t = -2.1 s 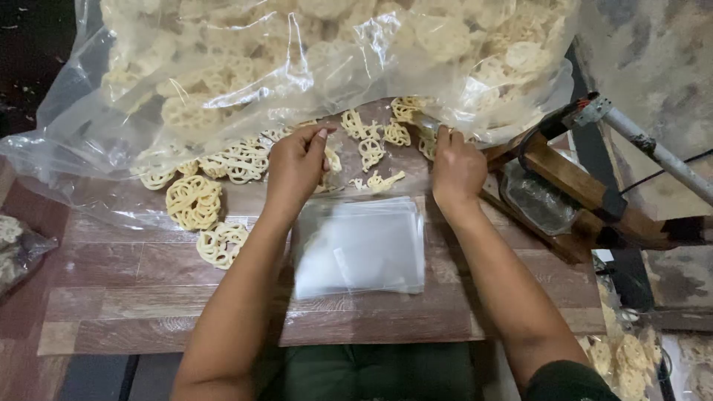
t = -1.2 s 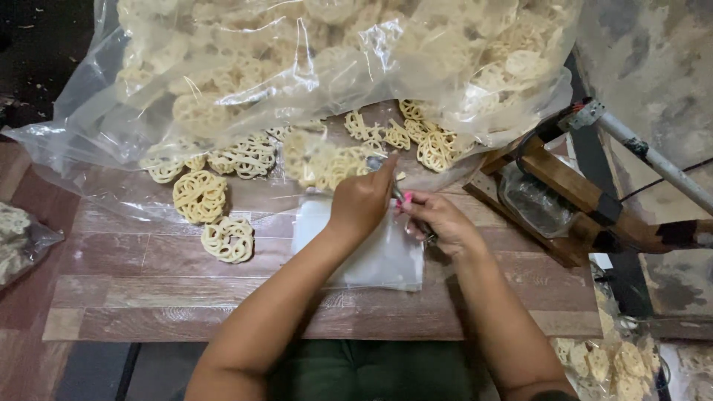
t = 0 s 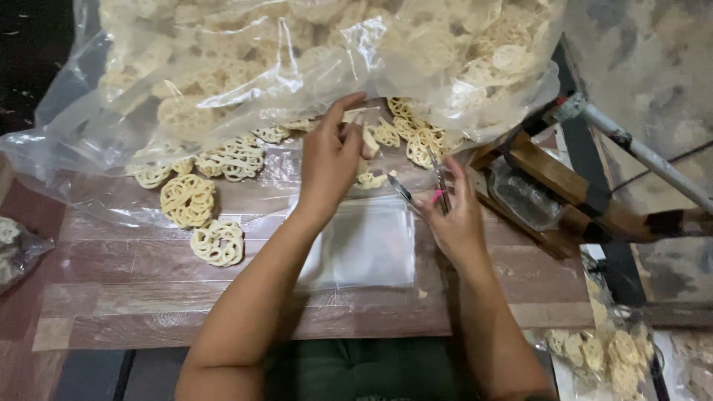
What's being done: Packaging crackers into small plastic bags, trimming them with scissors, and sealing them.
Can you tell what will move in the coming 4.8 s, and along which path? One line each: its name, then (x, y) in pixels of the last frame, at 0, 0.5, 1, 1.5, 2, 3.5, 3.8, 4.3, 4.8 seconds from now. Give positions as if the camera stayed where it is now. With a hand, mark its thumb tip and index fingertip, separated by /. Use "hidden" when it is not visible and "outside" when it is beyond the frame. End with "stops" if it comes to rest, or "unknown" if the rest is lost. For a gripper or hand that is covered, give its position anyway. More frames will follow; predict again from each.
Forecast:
metal tongs with pink band: (429, 192) (527, 205) stops
small clear plastic cracker bag: (354, 150) (488, 185) (584, 193) (647, 205) (690, 225) outside outside (683, 313) (637, 322)
left hand: (359, 127)/(368, 95) (442, 173)/(434, 124) (499, 178)/(498, 169) (532, 186)/(536, 176) (537, 193)/(554, 186) (607, 145)/(592, 144) (632, 240)/(630, 236) (618, 268)/(600, 239) (555, 302)/(550, 286)
right hand: (415, 208)/(449, 162) (479, 169)/(526, 132) (559, 195)/(543, 186) (581, 215)/(582, 209) (616, 221)/(617, 206) (672, 199)/(660, 202) (647, 229)/(636, 226) (631, 319)/(638, 306) (670, 336)/(668, 332)

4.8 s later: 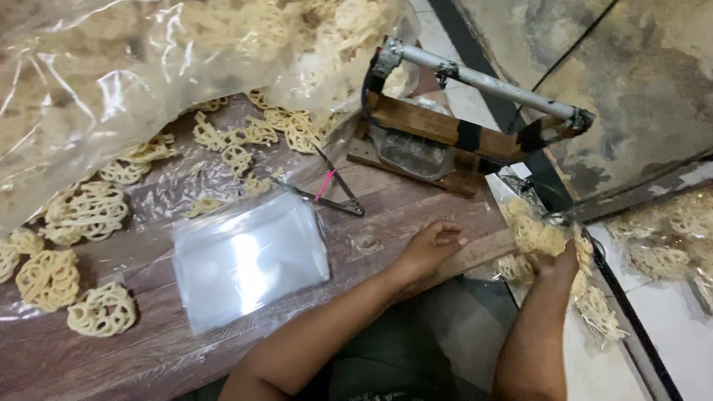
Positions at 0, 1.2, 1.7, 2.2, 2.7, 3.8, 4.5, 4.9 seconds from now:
metal tongs with pink band: (325, 186) (273, 183) (232, 188) (185, 194) (125, 161) (155, 211) (178, 178) (208, 165)
small clear plastic cracker bag: (537, 234) (486, 270) (486, 270) hidden hidden hidden hidden hidden
small clear plastic cracker bag: (251, 258) (242, 220) (275, 212) (115, 232) (133, 223) (174, 184) (150, 189) (140, 197)
left hand: (464, 242)/(460, 226) (207, 181)/(216, 196) (250, 213)/(262, 198) (66, 218)/(62, 206) (81, 213)/(81, 204) (125, 170)/(128, 154) (92, 174)/(101, 161) (92, 169)/(102, 159)
right hand: (579, 232)/(580, 227) (307, 180)/(307, 161) (270, 198)/(269, 181) (259, 214)/(254, 167) (171, 174)/(179, 149) (255, 222)/(242, 181) (232, 184)/(235, 173) (281, 181)/(277, 146)

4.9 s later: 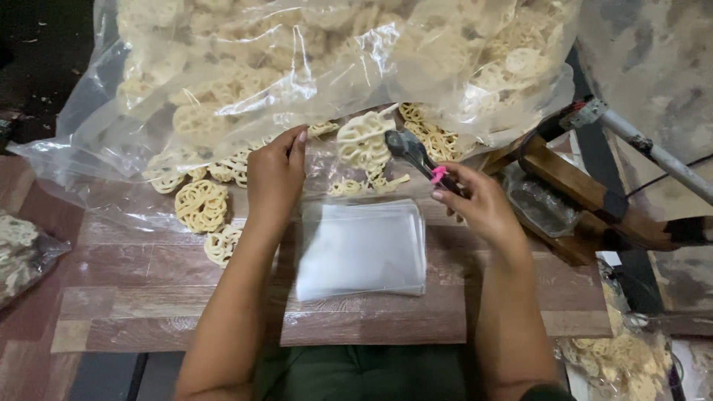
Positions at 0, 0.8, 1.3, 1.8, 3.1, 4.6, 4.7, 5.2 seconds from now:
metal tongs with pink band: (429, 167) (437, 171) (416, 169) (439, 160) (423, 186) (493, 230) (502, 230) (554, 228)
small clear plastic cracker bag: (301, 167) (261, 169) (254, 176) (258, 177) (264, 176) (429, 153) (470, 174) (501, 233)
round white lattice cracker: (365, 140) (255, 172) (246, 180) (250, 181) (255, 180) hidden hidden hidden
left hand: (301, 135)/(306, 129) (321, 141)/(324, 128) (315, 147)/(309, 152) (320, 145)/(317, 150) (327, 145)/(327, 146) (413, 124)/(424, 100) (465, 155)/(480, 122) (516, 196)/(515, 191)
right hand: (435, 196)/(438, 163) (445, 197)/(452, 170) (423, 197)/(422, 174) (447, 183)/(453, 155) (433, 208)/(428, 186) (451, 228)/(498, 177) (454, 202)/(496, 159) (536, 194)/(531, 188)

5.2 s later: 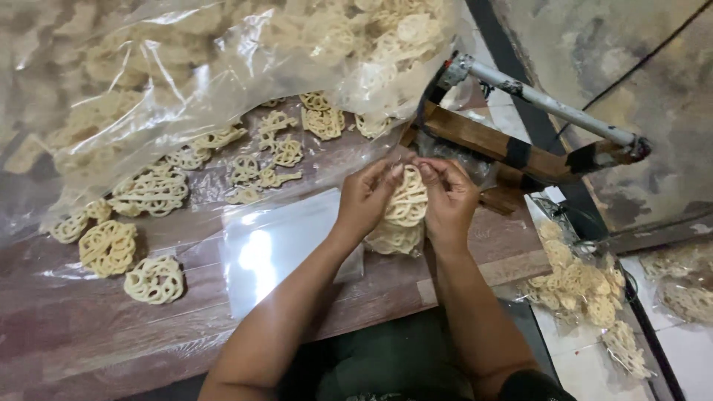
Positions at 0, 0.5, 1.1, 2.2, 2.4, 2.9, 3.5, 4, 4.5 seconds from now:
small clear plastic cracker bag: (401, 207) (440, 205) (463, 202) (494, 165) (496, 165) (493, 177) (483, 215) (571, 243) (568, 287)
left hand: (404, 168)/(406, 163) (437, 153)/(448, 146) (455, 155)/(470, 148) (494, 92)/(489, 92) (493, 90)/(488, 90) (491, 116)/(485, 117) (488, 187)/(483, 185) (456, 196)/(446, 171) (340, 214)/(341, 198)
right hand: (423, 162)/(419, 157) (495, 168)/(501, 150) (528, 174)/(528, 156) (576, 133)/(571, 135) (579, 130)/(572, 134) (570, 147)/(568, 148) (520, 186)/(512, 188) (581, 239)/(614, 218) (431, 221)/(430, 195)

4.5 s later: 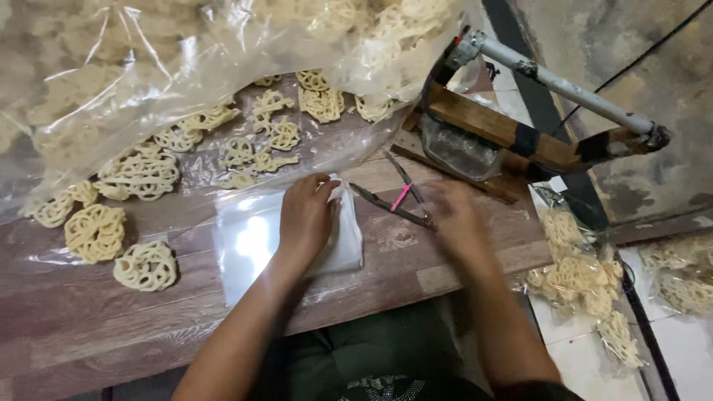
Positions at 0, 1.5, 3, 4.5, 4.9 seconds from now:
metal tongs with pink band: (400, 198) (371, 175) (326, 132) (308, 130) (281, 181)
small clear plastic cracker bag: (290, 236) (271, 215) (163, 219) (216, 178) (211, 172)
yellow lattice cracker: (321, 104) (321, 104) (321, 104) (290, 103) (256, 126)
left hand: (336, 202)/(338, 186) (249, 174)/(258, 185) (159, 196)/(165, 174) (217, 143)/(221, 140) (229, 142)/(228, 127)
right hand: (430, 211)/(430, 185) (362, 164)/(371, 159) (315, 144)/(351, 136) (318, 153)/(325, 117) (285, 203)/(289, 169)

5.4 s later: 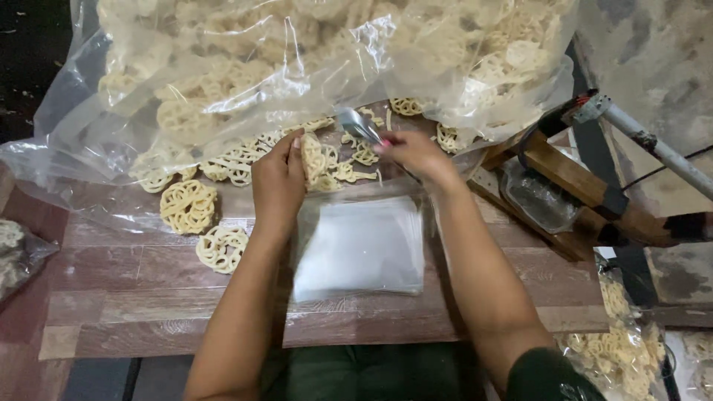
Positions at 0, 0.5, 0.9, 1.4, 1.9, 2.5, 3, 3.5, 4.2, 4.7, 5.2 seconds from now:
metal tongs with pink band: (370, 135) (394, 158) (421, 192) (417, 188) (407, 148) (415, 153) (410, 196) (469, 208) (498, 258) hidden hidden
small clear plastic cracker bag: (314, 162) (310, 162) (334, 149) (348, 151) (319, 154) (316, 165) (341, 161) (351, 147) (470, 224) (474, 257) (517, 250)
yellow lattice cracker: (315, 158) (311, 159) (326, 142) (323, 139) hidden hidden hidden hidden hidden hidden hidden
pale lattice cracker: hidden (353, 134) (376, 158) (365, 155) (329, 140) hidden hidden hidden hidden hidden hidden
round yellow lattice cracker: hidden hidden hidden hidden hidden (367, 128) (368, 157) hidden hidden hidden hidden
left hand: (298, 144)/(304, 133) (296, 138)/(304, 128) (355, 158)/(360, 132) (379, 181)/(392, 154) (307, 146)/(318, 132) (309, 137)/(317, 124) (388, 178)/(393, 143) (362, 137)/(373, 118) (468, 173)/(453, 118) (499, 242)/(496, 204) (530, 214)/(539, 207)
right hand: (372, 157)/(377, 143) (394, 173)/(399, 152) (424, 218)/(425, 189) (422, 205)/(417, 184) (408, 172)/(406, 150) (414, 179)/(420, 149) (400, 212)/(404, 184) (465, 236)/(483, 199) (486, 208)/(495, 200) (519, 207)/(517, 216) (558, 227)/(563, 218)

